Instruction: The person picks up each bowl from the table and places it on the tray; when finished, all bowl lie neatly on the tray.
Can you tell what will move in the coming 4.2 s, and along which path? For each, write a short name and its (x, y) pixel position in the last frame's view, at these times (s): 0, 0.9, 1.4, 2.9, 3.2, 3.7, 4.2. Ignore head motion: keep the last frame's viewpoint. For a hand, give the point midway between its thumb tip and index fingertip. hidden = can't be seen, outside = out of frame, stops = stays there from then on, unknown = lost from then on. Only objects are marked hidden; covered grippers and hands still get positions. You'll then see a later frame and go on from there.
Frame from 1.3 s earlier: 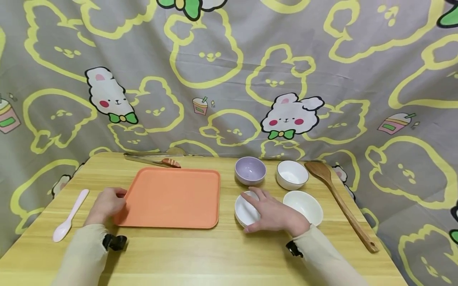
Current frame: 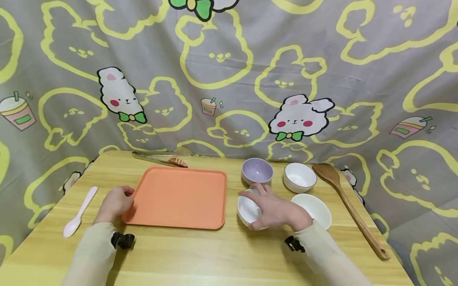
white bowl with pinkish exterior: (255, 210) (231, 192) (215, 188) (179, 178) (173, 176) (163, 174) (160, 174)
right hand: (244, 211) (218, 197) (202, 189) (164, 179) (159, 176) (148, 175) (145, 175)

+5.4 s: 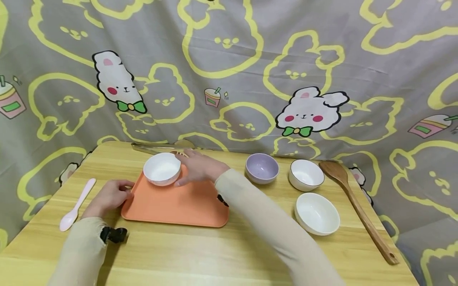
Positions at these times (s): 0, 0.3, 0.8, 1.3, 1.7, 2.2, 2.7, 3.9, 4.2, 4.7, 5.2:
right hand: (173, 170) (185, 175) (206, 184) (225, 190) (241, 196) (260, 201) (280, 205) (306, 211) stops

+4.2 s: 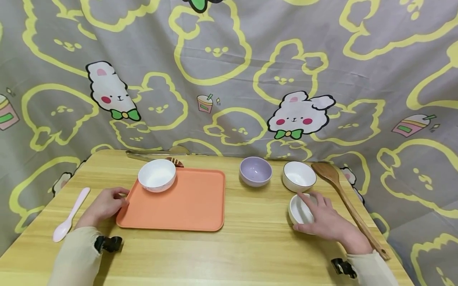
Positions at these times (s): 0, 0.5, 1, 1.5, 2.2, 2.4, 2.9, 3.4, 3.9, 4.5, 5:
cream bowl: (309, 214) (309, 214) (307, 214) (301, 211) (283, 205) (275, 202) (263, 200) (247, 194) (232, 187) (216, 179) (212, 177)
right hand: (297, 211) (297, 211) (295, 211) (289, 212) (271, 210) (263, 207) (251, 205) (236, 199) (220, 194) (205, 181) (200, 179)

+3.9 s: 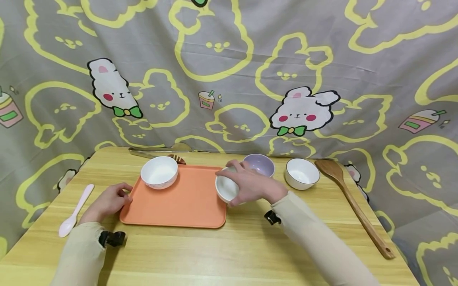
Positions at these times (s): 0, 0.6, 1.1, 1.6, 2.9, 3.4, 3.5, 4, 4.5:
cream bowl: (233, 185) (218, 177) (214, 175) stops
right hand: (222, 191) (206, 179) (201, 177) (199, 175) (221, 181) (234, 189) (235, 192) (247, 198) (260, 204)

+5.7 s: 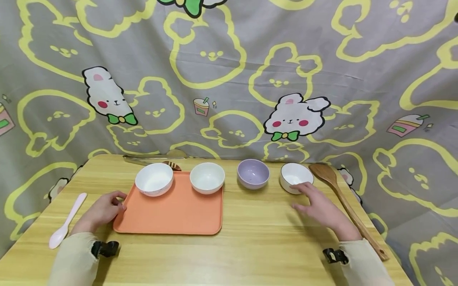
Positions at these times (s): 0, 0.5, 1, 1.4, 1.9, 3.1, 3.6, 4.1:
white bowl with dark rim: (296, 178) (296, 178) (296, 178) (296, 178) (295, 178) (301, 190) (300, 200) (292, 208)
right hand: (292, 197) (293, 180) (288, 174) (284, 172) (286, 174) (290, 186) (289, 198) (280, 208)

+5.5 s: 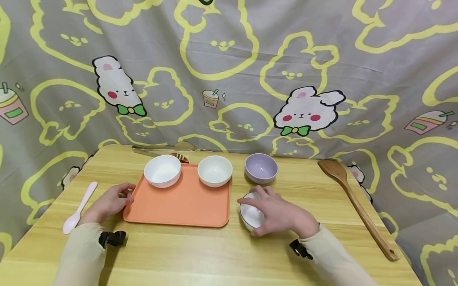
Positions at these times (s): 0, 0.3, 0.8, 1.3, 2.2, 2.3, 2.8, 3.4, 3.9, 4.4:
white bowl with dark rim: (258, 213) (251, 210) (238, 208) (222, 209) (191, 201) (186, 200) (172, 202) (155, 205) (150, 202) (150, 202)
right hand: (246, 219) (238, 217) (225, 217) (210, 217) (177, 210) (172, 209) (158, 211) (140, 214) (135, 212) (135, 211)

